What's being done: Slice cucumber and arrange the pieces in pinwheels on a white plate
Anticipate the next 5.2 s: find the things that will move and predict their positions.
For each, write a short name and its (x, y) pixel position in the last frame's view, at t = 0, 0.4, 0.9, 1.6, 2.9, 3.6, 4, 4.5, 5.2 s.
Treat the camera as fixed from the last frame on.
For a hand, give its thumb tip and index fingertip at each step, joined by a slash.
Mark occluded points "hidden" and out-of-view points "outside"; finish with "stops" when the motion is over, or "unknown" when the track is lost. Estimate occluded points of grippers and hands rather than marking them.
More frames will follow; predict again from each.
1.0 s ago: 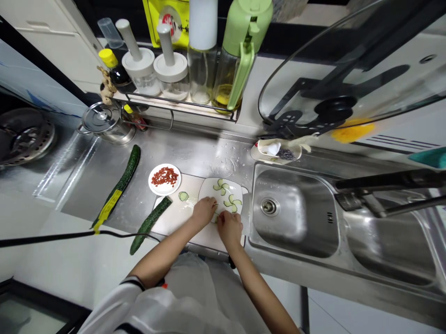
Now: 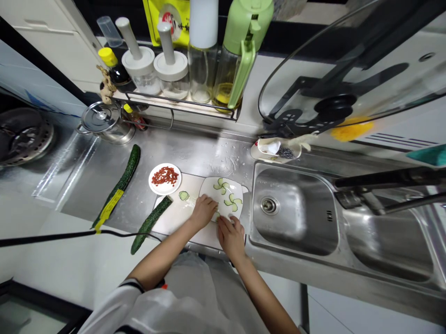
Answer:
thin cucumber slice: (184, 195) (184, 195) (185, 195) (186, 196) (213, 215) (217, 212) stops
left hand: (216, 208)/(217, 208) (214, 206)/(216, 206) (182, 198)/(181, 196) (182, 198)/(183, 194) (213, 205)/(214, 213) (212, 211)/(212, 210) (211, 212)/(212, 209) (212, 212)/(213, 208) (212, 212)/(214, 214)
right hand: (220, 226)/(217, 219) (221, 226)/(218, 219) (220, 226)/(217, 219) (221, 226)/(217, 221) (218, 215)/(217, 215) (223, 211)/(222, 215) stops

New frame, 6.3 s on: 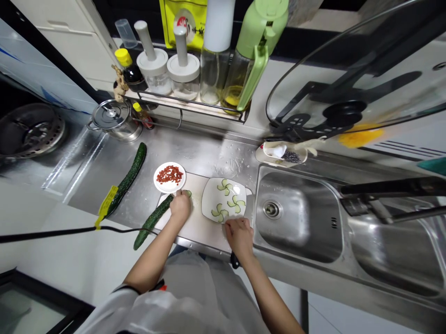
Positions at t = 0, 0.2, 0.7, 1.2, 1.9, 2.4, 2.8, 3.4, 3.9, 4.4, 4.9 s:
thin cucumber slice: (188, 194) (189, 193) (198, 199) (213, 210) (214, 206) (212, 200) stops
left hand: (186, 197)/(185, 195) (186, 196)/(184, 193) (195, 199)/(196, 198) (212, 209)/(212, 208) (213, 204)/(212, 202) (207, 200)/(207, 200) (204, 199)/(206, 193) (204, 199)/(206, 193) (204, 198)/(206, 192) (189, 197)/(189, 190) (190, 197)/(188, 193)
right hand: (228, 224)/(226, 226) (228, 225)/(225, 227) (224, 223)/(222, 223) (217, 209)/(214, 210) (219, 208)/(217, 211) (218, 199)/(217, 202) (216, 196)/(217, 196) (217, 203)/(214, 199) (216, 204)/(214, 198) (218, 210)/(216, 205) (218, 222)/(216, 217)

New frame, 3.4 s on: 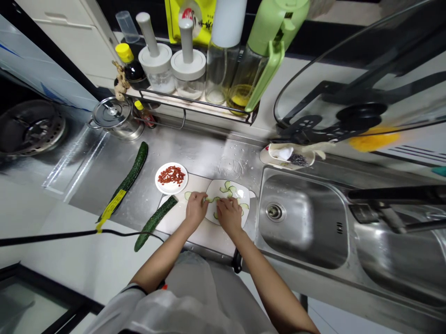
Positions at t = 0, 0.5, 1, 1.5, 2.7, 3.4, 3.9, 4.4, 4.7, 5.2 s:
thin cucumber slice: (188, 195) (188, 195) (191, 195) (191, 195) (212, 210) (214, 215) (214, 208) (213, 203) (214, 200) (213, 199)
left hand: (206, 201)/(208, 195) (207, 200)/(208, 194) (191, 199)/(191, 192) (192, 199)/(190, 194) (210, 210)/(212, 207) (213, 207)/(211, 213) (216, 207)/(211, 209) (211, 200)/(212, 201) (211, 195)/(213, 194) (212, 194)/(212, 193)
right hand: (219, 206)/(217, 201) (219, 206)/(217, 200) (221, 213)/(219, 207) (221, 225)/(218, 220) (216, 211)/(212, 210) (217, 213)/(215, 214) (218, 211)/(216, 214) (219, 210)/(215, 208) (218, 205)/(215, 204) (217, 204)/(216, 204)

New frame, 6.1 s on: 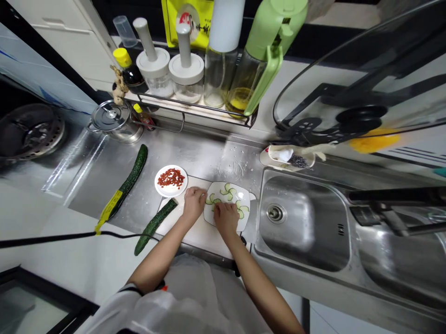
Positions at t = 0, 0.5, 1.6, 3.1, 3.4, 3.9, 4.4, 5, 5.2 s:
red goji berry: hidden hidden (173, 188) (212, 203) stops
left hand: (204, 195)/(206, 192) (176, 188)/(178, 187) (177, 188)/(179, 187) (211, 205)/(214, 203) (211, 205)/(213, 203) (200, 200)/(201, 197) (177, 190)/(177, 189) stops

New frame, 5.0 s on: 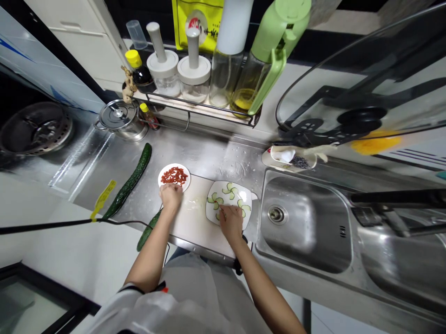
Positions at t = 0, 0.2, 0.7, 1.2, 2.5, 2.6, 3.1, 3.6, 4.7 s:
red goji berry: hidden (177, 187) (227, 191) stops
red goji berry: hidden hidden hidden hidden hidden hidden hidden (177, 186) (242, 210)
left hand: (179, 186)/(180, 188) (180, 187)/(181, 188) (224, 192)/(226, 192) (230, 191)/(232, 193) (211, 190)/(213, 187) (199, 188)/(201, 185) (179, 186)/(180, 184) (180, 186)/(182, 184) (240, 210)/(239, 212)
right hand: (223, 211)/(219, 206) (223, 211)/(220, 206) (232, 209)/(229, 203) (236, 200)/(234, 192) (235, 203)/(232, 196) (233, 205)/(230, 198) (225, 210)/(222, 204) (225, 212)/(221, 207) (246, 220)/(243, 213)

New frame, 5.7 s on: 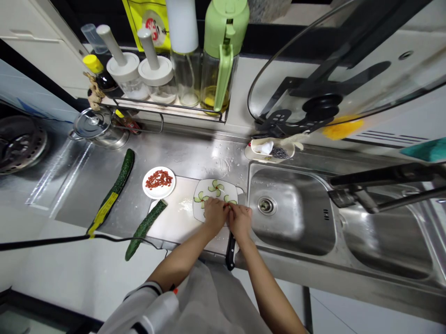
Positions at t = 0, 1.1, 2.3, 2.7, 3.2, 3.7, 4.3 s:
red goji berry: hidden hidden (167, 186) (185, 195) (211, 215) stops
left hand: (228, 206)/(226, 207) (203, 197)/(204, 197) (167, 187)/(169, 185) (182, 197)/(184, 196) (211, 217)/(210, 219) stops
right hand: (233, 210)/(228, 204) (230, 210)/(227, 204) (223, 213)/(220, 207) (225, 215)/(221, 209) (220, 222)/(215, 216) stops

